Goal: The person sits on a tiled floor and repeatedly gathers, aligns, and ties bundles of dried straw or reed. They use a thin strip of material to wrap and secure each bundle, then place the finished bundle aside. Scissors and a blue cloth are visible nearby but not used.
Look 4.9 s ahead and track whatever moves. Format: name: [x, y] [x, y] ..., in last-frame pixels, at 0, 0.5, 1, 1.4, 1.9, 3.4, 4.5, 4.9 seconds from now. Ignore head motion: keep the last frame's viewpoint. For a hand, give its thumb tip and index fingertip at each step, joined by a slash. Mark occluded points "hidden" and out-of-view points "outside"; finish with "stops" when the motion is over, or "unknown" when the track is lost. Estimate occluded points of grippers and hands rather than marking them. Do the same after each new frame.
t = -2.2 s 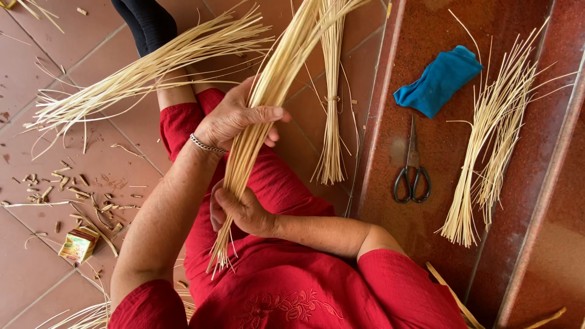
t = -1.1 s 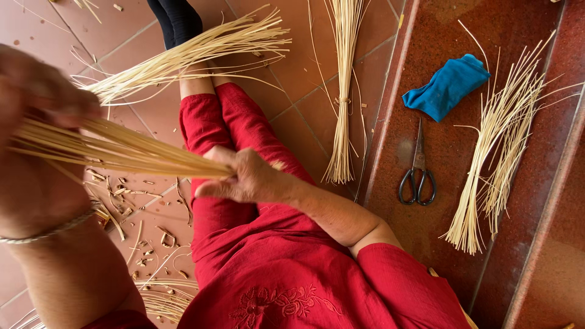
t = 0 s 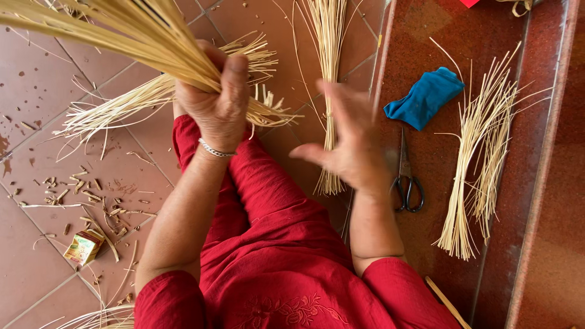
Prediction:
loose straw bundle: [174, 50] [226, 55] [240, 79] [259, 84] [244, 98] [194, 216] [204, 214] [211, 211]
left hand: [241, 57]/[232, 69] [292, 86]/[267, 43] [297, 113]/[296, 104] [299, 120]/[291, 105] [293, 127]/[286, 131] [250, 181]/[239, 188] [255, 185]/[244, 188] [257, 187]/[249, 189]
right hand: [296, 154]/[331, 84] [269, 122]/[275, 123] [272, 126]/[278, 128] [272, 136]/[275, 134] [268, 137]/[279, 138] [264, 177]/[259, 148] [288, 148]/[294, 148] [298, 131]/[306, 116]

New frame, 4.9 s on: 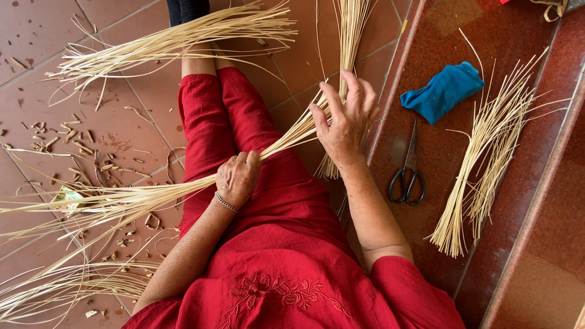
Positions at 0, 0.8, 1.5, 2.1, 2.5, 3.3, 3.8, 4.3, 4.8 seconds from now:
loose straw bundle: [210, 179] [208, 177] [211, 172] [210, 171] [215, 169] [175, 130] [160, 66] [173, 49] hidden
left hand: [261, 160]/[252, 161] [257, 141]/[250, 144] [247, 135]/[246, 145] [246, 136]/[247, 150] [251, 141]/[248, 147] [230, 129]/[221, 117] [192, 61]/[190, 49] [192, 47]/[192, 33] [189, 68]/[170, 9]
right hand: [313, 106]/[324, 91] [317, 117]/[324, 119] [321, 129]/[335, 112] [317, 110]/[312, 123] [294, 130]/[296, 137] [289, 83]/[283, 90] [264, 48]/[256, 53] [246, 47]/[238, 53] [237, 34]/[227, 36]

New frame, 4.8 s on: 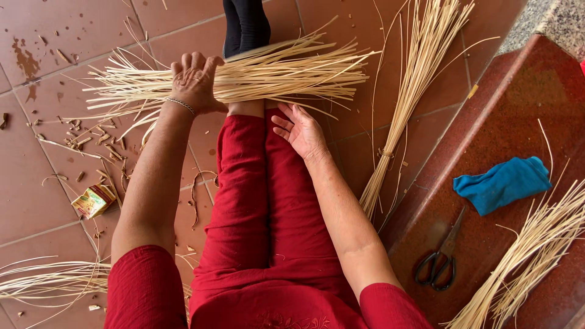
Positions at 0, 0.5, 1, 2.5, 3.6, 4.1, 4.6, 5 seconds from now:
loose straw bundle: [224, 80] [232, 77] [244, 109] [213, 176] [399, 144] [406, 168] [259, 165] [208, 229]
left hand: [233, 115]/[226, 51] [231, 90]/[229, 61] [270, 130]/[272, 102] [133, 153]/[153, 153] unknown
right hand: [292, 94]/[281, 90] [292, 99]/[282, 93] [277, 148]/[280, 100] [320, 205]/[322, 200] [326, 193]/[334, 184] [326, 187]/[334, 177] [340, 182]/[350, 184] [304, 202]/[327, 208]

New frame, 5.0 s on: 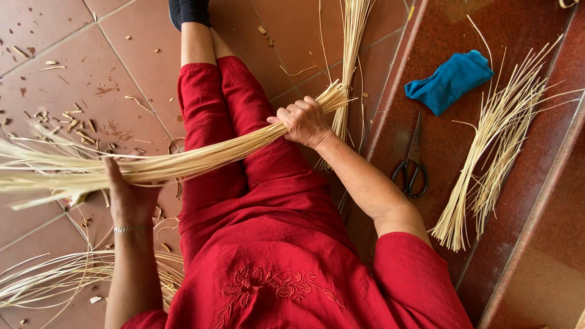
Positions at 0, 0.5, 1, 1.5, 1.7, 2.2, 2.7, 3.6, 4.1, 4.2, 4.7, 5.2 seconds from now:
loose straw bundle: [183, 164] [209, 172] [223, 156] [222, 155] [223, 155] [223, 157] [224, 170] stops
left hand: [110, 161]/[136, 158] [238, 183]/[226, 134] [250, 152]/[248, 153] [248, 154]/[247, 156] [250, 156]/[248, 159] [249, 157]/[249, 155] [255, 168]/[253, 163] [253, 172]/[253, 162] [253, 173]/[249, 161] [254, 172]/[249, 161] [253, 167]/[248, 161] [253, 167]/[248, 160]
right hand: [268, 119]/[291, 123] [261, 119]/[275, 128] [294, 117]/[290, 79] [328, 77]/[328, 70] [319, 80]/[315, 79] [306, 90]/[310, 89] [318, 44]/[320, 25] [323, 68]/[327, 63] [327, 63]/[329, 68] [326, 67]/[328, 71] [349, 61]/[351, 64] [298, 114]/[302, 107]

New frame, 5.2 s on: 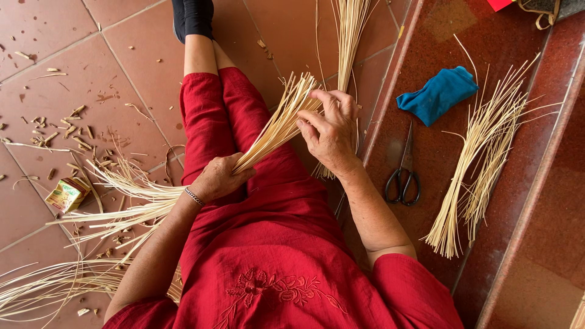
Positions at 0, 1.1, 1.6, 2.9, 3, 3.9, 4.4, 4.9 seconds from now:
loose straw bundle: [222, 177] [223, 171] [224, 173] [326, 119] [322, 120] [230, 165] [231, 160] [242, 151]
left hand: [253, 173]/[248, 166] [252, 163]/[244, 159] [263, 155]/[255, 134] [258, 128]/[256, 108] [254, 127]/[244, 97] [186, 186]/[176, 157] [239, 178]/[230, 149] [237, 174]/[223, 154]
right hand: [298, 122]/[303, 115] [337, 99]/[338, 95] [277, 114]/[263, 120] [438, 47]/[417, 71] [449, 43]/[426, 75] [316, 90]/[314, 115] [285, 70]/[281, 102] [289, 80]/[278, 109]

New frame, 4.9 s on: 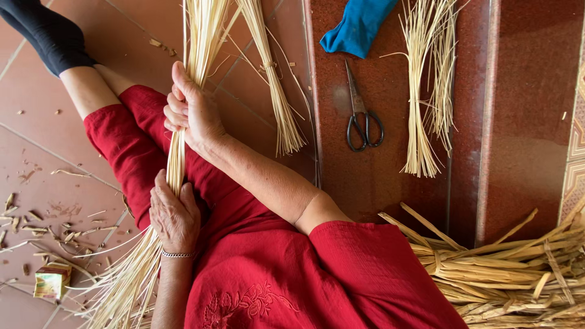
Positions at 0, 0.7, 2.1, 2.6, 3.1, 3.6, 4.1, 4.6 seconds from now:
loose straw bundle: [175, 160] [87, 166] [99, 151] [100, 140] [66, 165] [118, 151] [100, 167] [79, 174]
tied straw bundle: [265, 55] [265, 55] [207, 61] [200, 58] stops
pair of thin straw strips: hidden [241, 51] [262, 38] [258, 20] outside [155, 53] [146, 85] [128, 76]
left hand: [189, 183]/[163, 171] [118, 186]/[128, 190] [139, 179]/[136, 177] [137, 168]/[137, 170] [114, 173]/[118, 175] [155, 181]/[153, 183] [139, 181]/[142, 183] [115, 180]/[120, 181]
right hand: [180, 64]/[188, 100] [230, 78]/[252, 58] [271, 63]/[285, 44] [265, 48]/[271, 50] outside [151, 83]/[153, 83] [148, 119]/[144, 118] [129, 114]/[131, 115]

